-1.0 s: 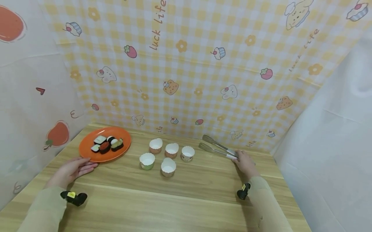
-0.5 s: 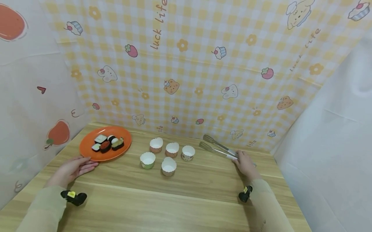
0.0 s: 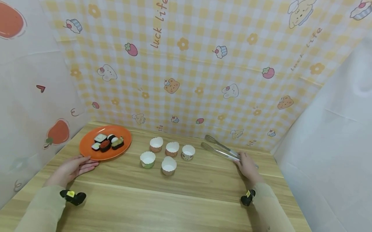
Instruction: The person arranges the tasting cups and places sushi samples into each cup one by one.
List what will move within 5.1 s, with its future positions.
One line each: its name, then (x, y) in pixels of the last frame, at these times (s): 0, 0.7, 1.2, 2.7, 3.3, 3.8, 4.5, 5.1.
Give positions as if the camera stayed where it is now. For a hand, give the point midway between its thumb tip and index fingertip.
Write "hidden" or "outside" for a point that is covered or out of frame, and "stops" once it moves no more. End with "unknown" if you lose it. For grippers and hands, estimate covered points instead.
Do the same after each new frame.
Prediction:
metal tongs with white grips: (226, 150) (225, 149) (225, 147) (204, 142) (190, 139) (176, 139) (163, 139) (158, 138)
right hand: (235, 157) (236, 156) (235, 155) (215, 148) (202, 146) (190, 144) (176, 142) (169, 143)

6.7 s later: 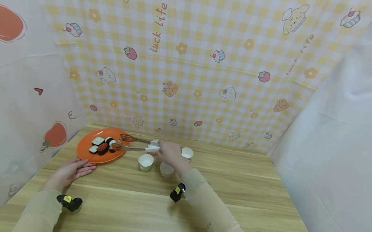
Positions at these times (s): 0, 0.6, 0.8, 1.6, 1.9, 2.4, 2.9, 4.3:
yellow-topped sushi: (115, 146) (115, 146) (115, 146) (116, 145) (116, 145) (117, 146) (117, 145) (122, 137)
right hand: (154, 150) (151, 152) (150, 153) (148, 154) (148, 155) (149, 155) (150, 154) (156, 148)

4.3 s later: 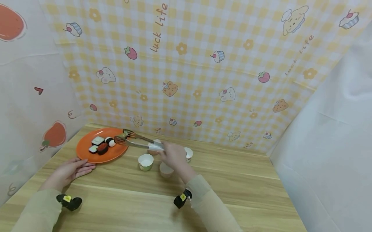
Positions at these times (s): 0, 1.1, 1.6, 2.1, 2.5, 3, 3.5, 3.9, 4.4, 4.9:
metal tongs with white grips: (146, 143) (155, 143) (162, 144) (167, 145) (172, 147) (176, 148) stops
yellow-topped sushi: (121, 137) (131, 135) (137, 135) (144, 136) (149, 137) (154, 138) (156, 140) stops
right hand: (156, 147) (165, 150) (171, 151) (176, 152) (181, 154) (185, 156) stops

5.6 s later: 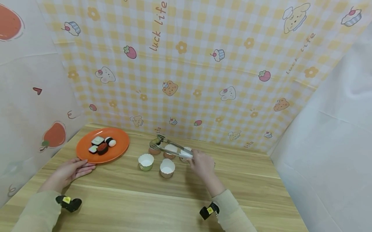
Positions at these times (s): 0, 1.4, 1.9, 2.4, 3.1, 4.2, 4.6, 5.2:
metal tongs with white grips: (177, 149) (178, 148) (177, 148) (171, 147) (161, 146) (146, 152) (142, 152) (135, 152)
right hand: (187, 156) (188, 156) (187, 155) (182, 155) (171, 154) (157, 158) (153, 157) (145, 155)

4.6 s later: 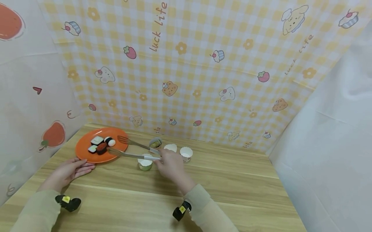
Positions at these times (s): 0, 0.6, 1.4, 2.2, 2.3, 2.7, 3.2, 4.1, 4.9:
metal tongs with white grips: (141, 151) (135, 152) (131, 152) (128, 152) stops
right hand: (152, 157) (144, 155) (142, 158) (139, 159) stops

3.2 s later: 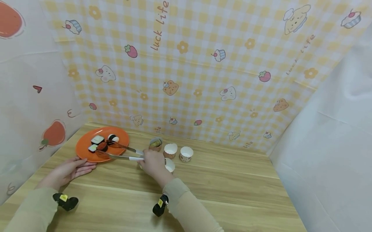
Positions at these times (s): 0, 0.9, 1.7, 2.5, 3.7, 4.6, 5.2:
metal tongs with white grips: (127, 153) (127, 152) (128, 152) (129, 151) (133, 150) (138, 152) (146, 152)
red-topped sushi: (102, 148) (102, 147) (103, 147) (103, 146) (105, 144) (109, 144) (116, 144)
right hand: (138, 161) (138, 160) (139, 160) (140, 158) (144, 158) (151, 159) (159, 159)

